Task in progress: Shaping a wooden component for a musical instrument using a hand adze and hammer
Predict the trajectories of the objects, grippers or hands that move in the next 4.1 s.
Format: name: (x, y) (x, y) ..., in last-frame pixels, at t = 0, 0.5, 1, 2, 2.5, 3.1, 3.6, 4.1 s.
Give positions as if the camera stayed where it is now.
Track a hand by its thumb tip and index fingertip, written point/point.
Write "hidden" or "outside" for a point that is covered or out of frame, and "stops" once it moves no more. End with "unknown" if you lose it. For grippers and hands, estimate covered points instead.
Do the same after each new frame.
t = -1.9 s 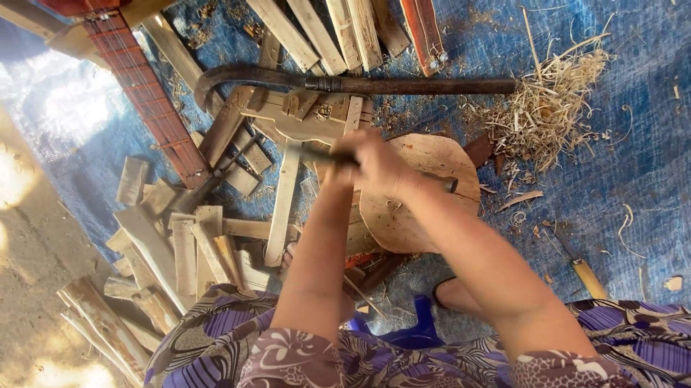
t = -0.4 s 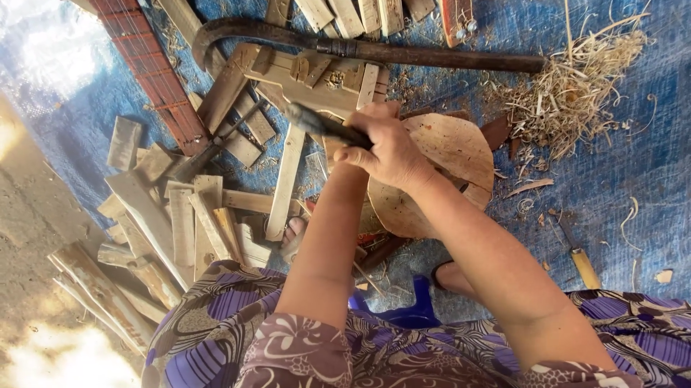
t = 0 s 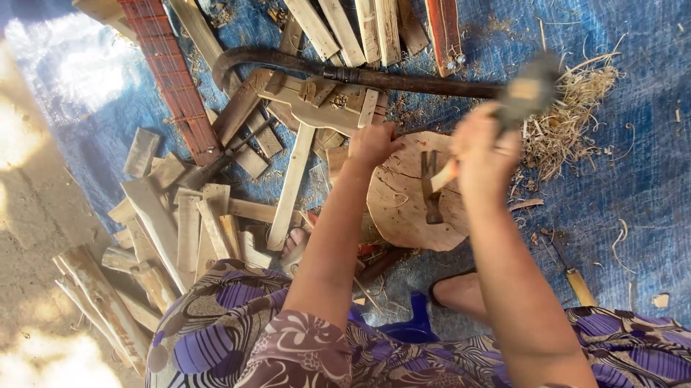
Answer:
claw hammer with black grip: (475, 149) (515, 225) (567, 253) (530, 248) (567, 291) (458, 177) (407, 112) (392, 101)
round cracked wooden disc with two braces: (421, 191) (433, 205) (455, 217) (469, 228) (420, 231) (417, 215) (416, 204) (422, 204)
left hand: (403, 145)/(390, 143) (398, 167)/(381, 154) (416, 173)/(410, 161) (433, 200)/(429, 183) (383, 165)/(377, 158) (367, 174)/(358, 158) (384, 190)/(362, 166) (383, 189)/(366, 163)
right hand: (488, 112)/(470, 130) (540, 234)/(541, 225) (625, 269)/(617, 262) (564, 253)/(555, 250) (624, 266)/(596, 274) (457, 128)/(445, 156) (373, 56)/(384, 85) (358, 52)/(372, 71)

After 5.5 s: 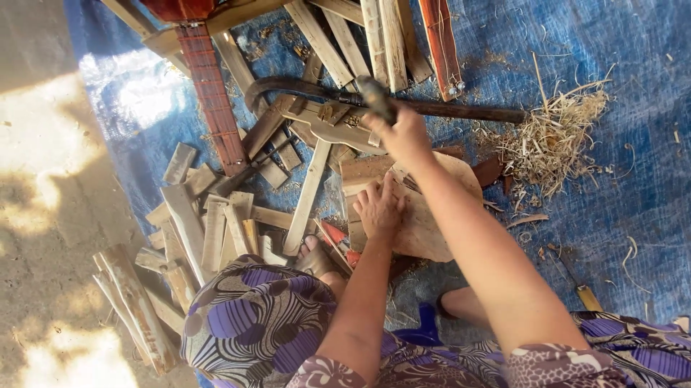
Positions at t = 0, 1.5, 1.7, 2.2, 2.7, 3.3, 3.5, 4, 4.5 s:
claw hammer with black grip: (397, 135) (402, 140) (398, 148) (379, 147) (366, 155) (354, 190) (360, 209) (382, 193) (503, 245)
left hand: (405, 196)/(389, 174) (400, 70)/(378, 55) (391, 78)/(376, 72) (369, 94)/(352, 92) (340, 115)/(326, 114) (306, 154)/(299, 152) (309, 167)/(303, 161) (355, 153)/(339, 148) outside/(628, 344)
right hand: (363, 114)/(377, 121) (420, 105)/(402, 110) (416, 161)/(417, 139) (404, 165)/(399, 145) (405, 163)/(401, 142) (408, 167)/(403, 145) (405, 168)/(401, 145) (415, 153)/(419, 130) (490, 225)/(470, 219)

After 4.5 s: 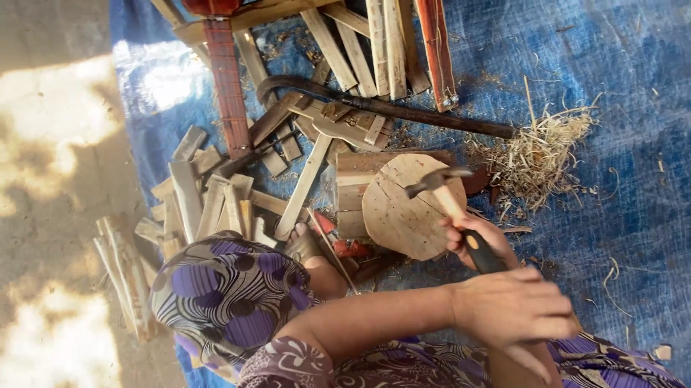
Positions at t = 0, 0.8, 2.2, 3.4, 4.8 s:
claw hammer with black grip: (473, 241) (453, 254) (460, 278) (463, 174) (370, 155)
round cracked wooden disc with two braces: (413, 206) (420, 202) (426, 213) (412, 207) (413, 203)
left hand: (544, 374)/(571, 327) (403, 195)/(393, 185) (401, 185)/(399, 186) (379, 189)/(371, 181) (378, 186)/(372, 182)
right hand: (462, 221)/(445, 215) (447, 225)/(450, 217) (466, 249)/(461, 234) (444, 160)/(446, 168) (350, 150)/(365, 155)

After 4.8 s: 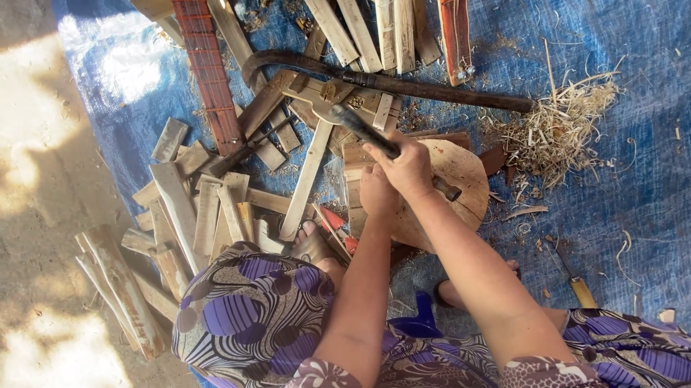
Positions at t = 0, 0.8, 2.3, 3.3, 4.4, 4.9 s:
claw hammer with black grip: (393, 153) (510, 132) (488, 256) stops
round cracked wooden disc with two braces: (434, 195) (436, 210) (435, 196) (445, 177) (441, 213) (435, 213)
thin flat wooden strip: hidden hidden hidden hidden (356, 147) (388, 165)
left hand: (394, 178)/(387, 174) (401, 182)/(391, 179) (272, 73)/(253, 68) (308, 213)/(303, 199) (337, 177)/(329, 172) (350, 164)/(350, 156)
right hand: (367, 147)/(384, 151) (477, 100)/(473, 129) (471, 230)/(470, 219) (470, 217)/(468, 194) (467, 252)/(460, 234) (459, 253)/(454, 234)

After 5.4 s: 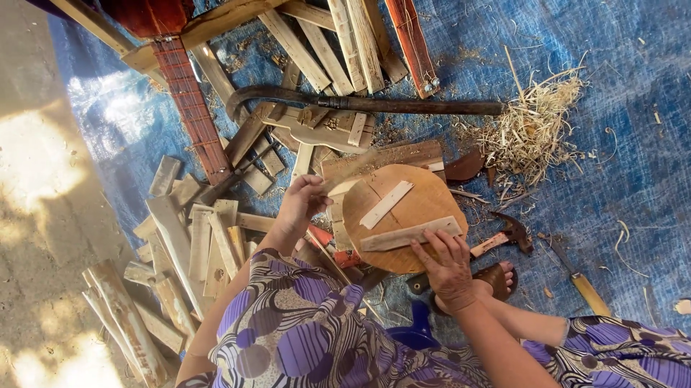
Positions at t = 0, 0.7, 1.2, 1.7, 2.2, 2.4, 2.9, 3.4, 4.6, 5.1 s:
claw hammer with black grip: (470, 257) (470, 257) (470, 257) (470, 257) (470, 257) (470, 257) (470, 257) (476, 264) (498, 240) (506, 235)
round cracked wooden disc with two braces: (405, 219) (410, 217) (408, 218) (419, 224) (447, 227) (452, 231) (415, 212) (406, 178) stops
thin flat wooden strip: (350, 170) hidden hidden hidden (388, 178) (365, 189) hidden hidden hidden hidden
left hand: (321, 186)/(319, 179) (361, 194)/(358, 170) (368, 193)/(364, 179) (384, 223)/(399, 208) (365, 197)/(369, 194) (346, 210)/(342, 202) (374, 197)/(374, 194) (379, 123)/(371, 129) (426, 213)/(417, 157) (425, 213)/(417, 157)
right hand: (425, 254)/(410, 240) (463, 247)/(458, 241) (462, 249)/(457, 240) (453, 219)/(428, 218) (399, 240)/(430, 198) (401, 238)/(422, 196) (409, 243)/(411, 217) (466, 251)/(507, 247) (471, 214)/(487, 190) (490, 213)/(510, 190)

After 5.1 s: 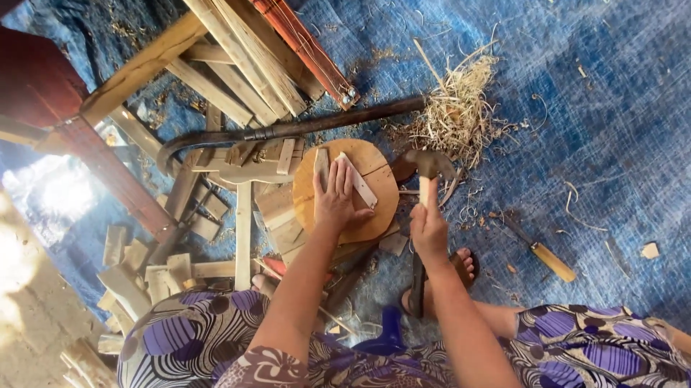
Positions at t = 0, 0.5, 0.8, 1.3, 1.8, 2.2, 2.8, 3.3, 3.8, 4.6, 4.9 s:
claw hammer with black grip: (423, 232) (427, 229) (421, 239) (420, 237) (415, 233) (415, 233) (410, 238) (415, 242) (408, 247) (495, 216) (477, 199)
round cracked wooden disc with two braces: (345, 191) (344, 191) (343, 191) (342, 192) (342, 191) (343, 191) (343, 191) (343, 189) (335, 192) (360, 210) (364, 223)
left hand: (373, 218)/(350, 166) (371, 218)/(348, 166) (370, 220)/(347, 167) (370, 220)/(347, 168) (369, 219)/(347, 168) (370, 219)/(348, 167) (370, 218)/(348, 167) (370, 215)/(347, 167) (373, 205)/(371, 184) (303, 178)/(308, 176) (308, 195)/(310, 192)
right hand: (423, 206)/(436, 180) (429, 208)/(449, 183) (421, 206)/(431, 181) (422, 201)/(433, 176) (414, 198)/(428, 171) (414, 202)/(427, 175) (404, 209)/(410, 182) (411, 208)/(422, 183) (406, 206)/(416, 186) (454, 205)/(459, 207) (452, 191)/(450, 197)

